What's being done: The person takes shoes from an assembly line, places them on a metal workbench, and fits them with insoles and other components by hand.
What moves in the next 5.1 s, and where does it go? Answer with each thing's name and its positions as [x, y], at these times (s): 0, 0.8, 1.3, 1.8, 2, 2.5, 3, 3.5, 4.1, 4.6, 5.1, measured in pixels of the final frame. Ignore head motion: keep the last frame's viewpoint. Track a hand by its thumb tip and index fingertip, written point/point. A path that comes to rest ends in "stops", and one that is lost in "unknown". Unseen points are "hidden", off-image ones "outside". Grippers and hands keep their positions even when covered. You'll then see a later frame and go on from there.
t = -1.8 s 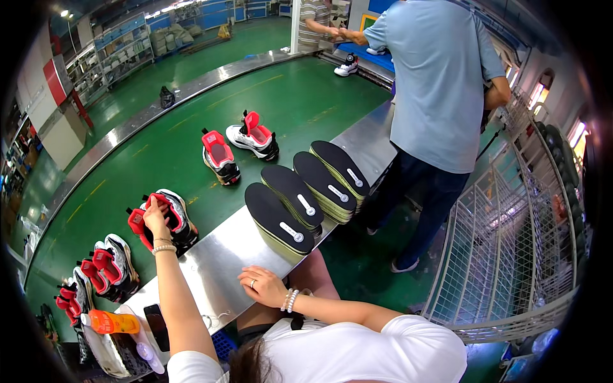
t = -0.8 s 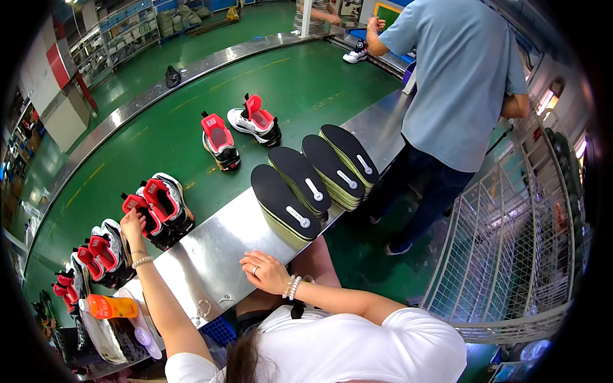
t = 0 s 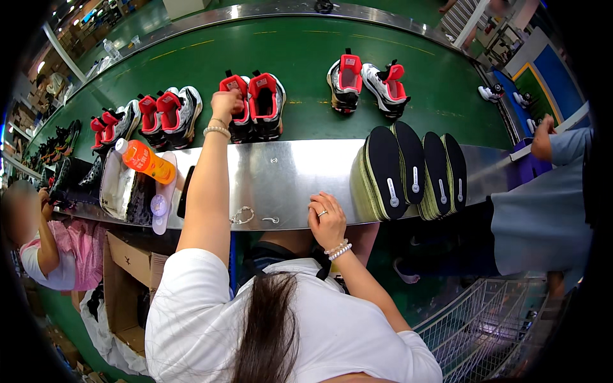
white and black sneaker with red lining: [346, 82] [346, 82] [337, 79] [341, 108] [333, 108] [332, 113] [326, 103] [331, 100] [316, 108] [309, 105] [327, 106]
black insole with white logo: [386, 170] [386, 170] [385, 162] [406, 148] [372, 110] hidden hidden hidden hidden hidden hidden
left hand: [238, 88]/[241, 97] [111, 164]/[109, 166] [341, 102]/[340, 83] [345, 113]/[330, 94] [341, 96]/[336, 83] [328, 94]/[326, 93] [326, 94]/[326, 91] [325, 79]/[321, 73] [320, 109]/[319, 111] [317, 101]/[315, 102] [332, 89]/[332, 75]
right hand: [313, 209]/[313, 206] [328, 213]/[325, 211] [382, 185]/[399, 161] [396, 166]/[409, 147] [379, 129]/[380, 125] [344, 106]/[347, 99] [325, 104]/[327, 102] [329, 107]/[330, 106] [337, 191]/[335, 191] [331, 192]/[329, 193] [340, 191]/[338, 192]

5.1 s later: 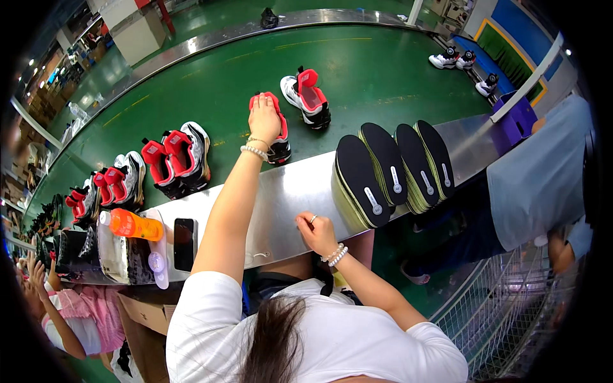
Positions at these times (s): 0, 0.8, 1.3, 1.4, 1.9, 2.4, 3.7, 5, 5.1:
white and black sneaker with red lining: [271, 129] [252, 133] stops
white and black sneaker with red lining: [306, 99] [306, 99] [306, 99] [306, 99] [295, 100] [299, 128] [283, 127] [259, 126] [281, 130]
left hand: [271, 110]/[267, 95] [133, 183]/[130, 179] [109, 207]/[107, 201] [166, 159]/[166, 152] [316, 121]/[309, 108] [293, 113]/[282, 94] [283, 121]/[281, 113] [267, 122]/[267, 121] [286, 132]/[286, 132]
right hand: [300, 219]/[299, 219] [309, 217]/[308, 218] [333, 214]/[328, 215] [362, 201]/[355, 201] [383, 172]/[398, 147] [382, 173]/[398, 146] [284, 124]/[287, 124] [315, 217]/[315, 216] [327, 217]/[327, 211]

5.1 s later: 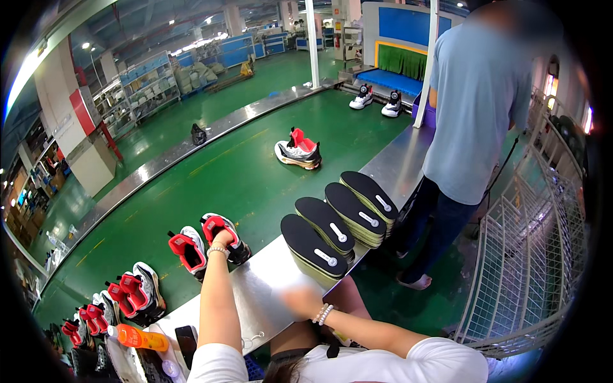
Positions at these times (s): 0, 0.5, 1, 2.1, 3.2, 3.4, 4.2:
white and black sneaker with red lining: [225, 238] [214, 243] [204, 243] [204, 241] [194, 253] stops
left hand: [231, 238]/[231, 238] [217, 252]/[217, 255] [188, 227]/[190, 230] [196, 242]/[195, 247] [210, 291]/[207, 285] [251, 250]/[243, 240] [266, 250]/[254, 247]
right hand: [287, 300]/[286, 295] [282, 305]/[280, 297] [283, 299]/[279, 289] [299, 279]/[303, 285] [294, 293]/[296, 295] [291, 294]/[287, 292] [301, 161]/[306, 148]

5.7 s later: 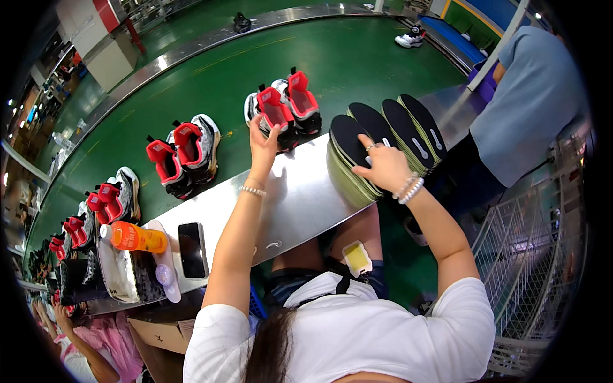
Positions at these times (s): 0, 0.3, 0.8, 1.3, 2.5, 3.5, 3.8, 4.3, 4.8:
white and black sneaker with gold sole: [270, 117] [268, 122] [266, 120] [260, 123] [256, 130] [248, 123] stops
black insole with white logo: [354, 148] [300, 116] hidden hidden hidden hidden hidden hidden hidden
black insole with white logo: [374, 129] [374, 129] [374, 129] [374, 129] [374, 129] [383, 123] [391, 115] [312, 96] hidden
left hand: [277, 126]/[263, 116] [264, 106]/[257, 107] [262, 116]/[259, 108] [252, 122]/[252, 112] [260, 126]/[257, 126] [286, 106]/[272, 91] [289, 109]/[276, 96] [289, 104]/[288, 106] [287, 107]/[286, 109]
right hand: [357, 171]/[365, 137] [320, 128]/[319, 122] [266, 123]/[270, 121] [255, 126]/[257, 123] [312, 201]/[307, 197] [382, 138]/[388, 113] [391, 112]/[399, 98] [315, 96]/[312, 97] [295, 110]/[298, 110]

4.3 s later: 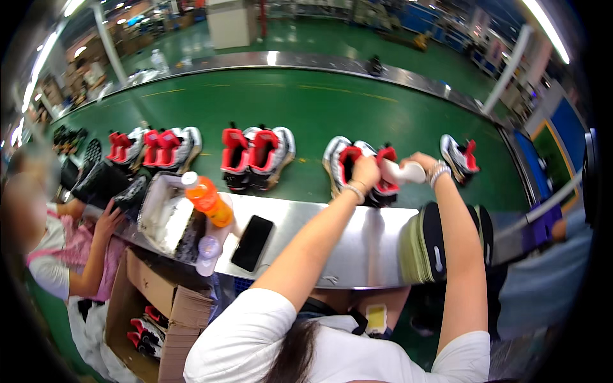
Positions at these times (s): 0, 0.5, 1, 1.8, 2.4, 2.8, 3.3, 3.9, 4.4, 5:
white and black sneaker with gold sole: [381, 174] [383, 175] [376, 171] [376, 172] [371, 174] [372, 172] [370, 172] [377, 167] [344, 169] [338, 174]
left hand: [379, 167]/[377, 168] [376, 168]/[374, 169] [373, 168]/[370, 169] [365, 168]/[364, 165] [364, 169]/[363, 166] [364, 167]/[363, 167] [362, 167]/[360, 164] [361, 166]/[361, 162] [350, 181]/[349, 182] [326, 173]/[326, 172]
right hand: [405, 174]/[402, 172] [382, 174]/[384, 176] [377, 175]/[378, 177] [367, 173]/[369, 175] [363, 175]/[365, 176] [362, 172]/[364, 173] [361, 171]/[364, 173] [363, 177]/[364, 172] [382, 267]/[378, 265] [360, 265]/[360, 260]

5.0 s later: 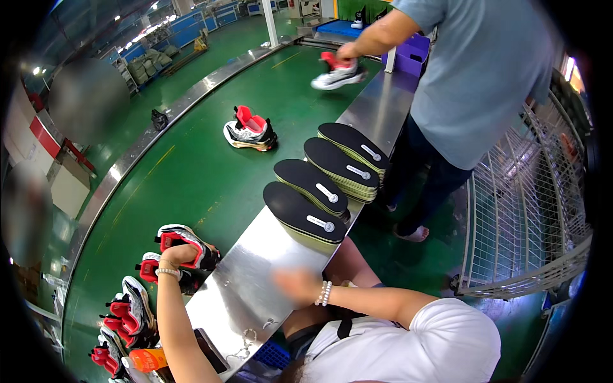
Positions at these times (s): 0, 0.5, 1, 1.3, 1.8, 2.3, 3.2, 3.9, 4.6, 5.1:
white and black sneaker with gold sole: [161, 271] [161, 271] [161, 271] [161, 271] [154, 297] [150, 299] [140, 303] stops
white and black sneaker with gold sole: [189, 247] [194, 245] [182, 262] [176, 265] [153, 287] stops
white and black sneaker with gold sole: [250, 131] [250, 131] [250, 131] [250, 131] [250, 131] [250, 131] [250, 131] [250, 131] [212, 164] [216, 206]
left hand: [194, 245]/[195, 243] [179, 237]/[165, 231] [173, 230]/[171, 228] [161, 236]/[156, 231] [126, 292]/[132, 288] [121, 284]/[128, 287] outside outside [232, 173]/[221, 161] [233, 220]/[223, 215]
right hand: [280, 281]/[276, 279] [283, 282]/[281, 280] [286, 271]/[282, 271] [285, 270]/[280, 270] [276, 295]/[273, 294] [273, 306]/[273, 302] [271, 308]/[271, 308] [282, 248]/[279, 245] [286, 247]/[277, 234] [281, 243]/[276, 213]

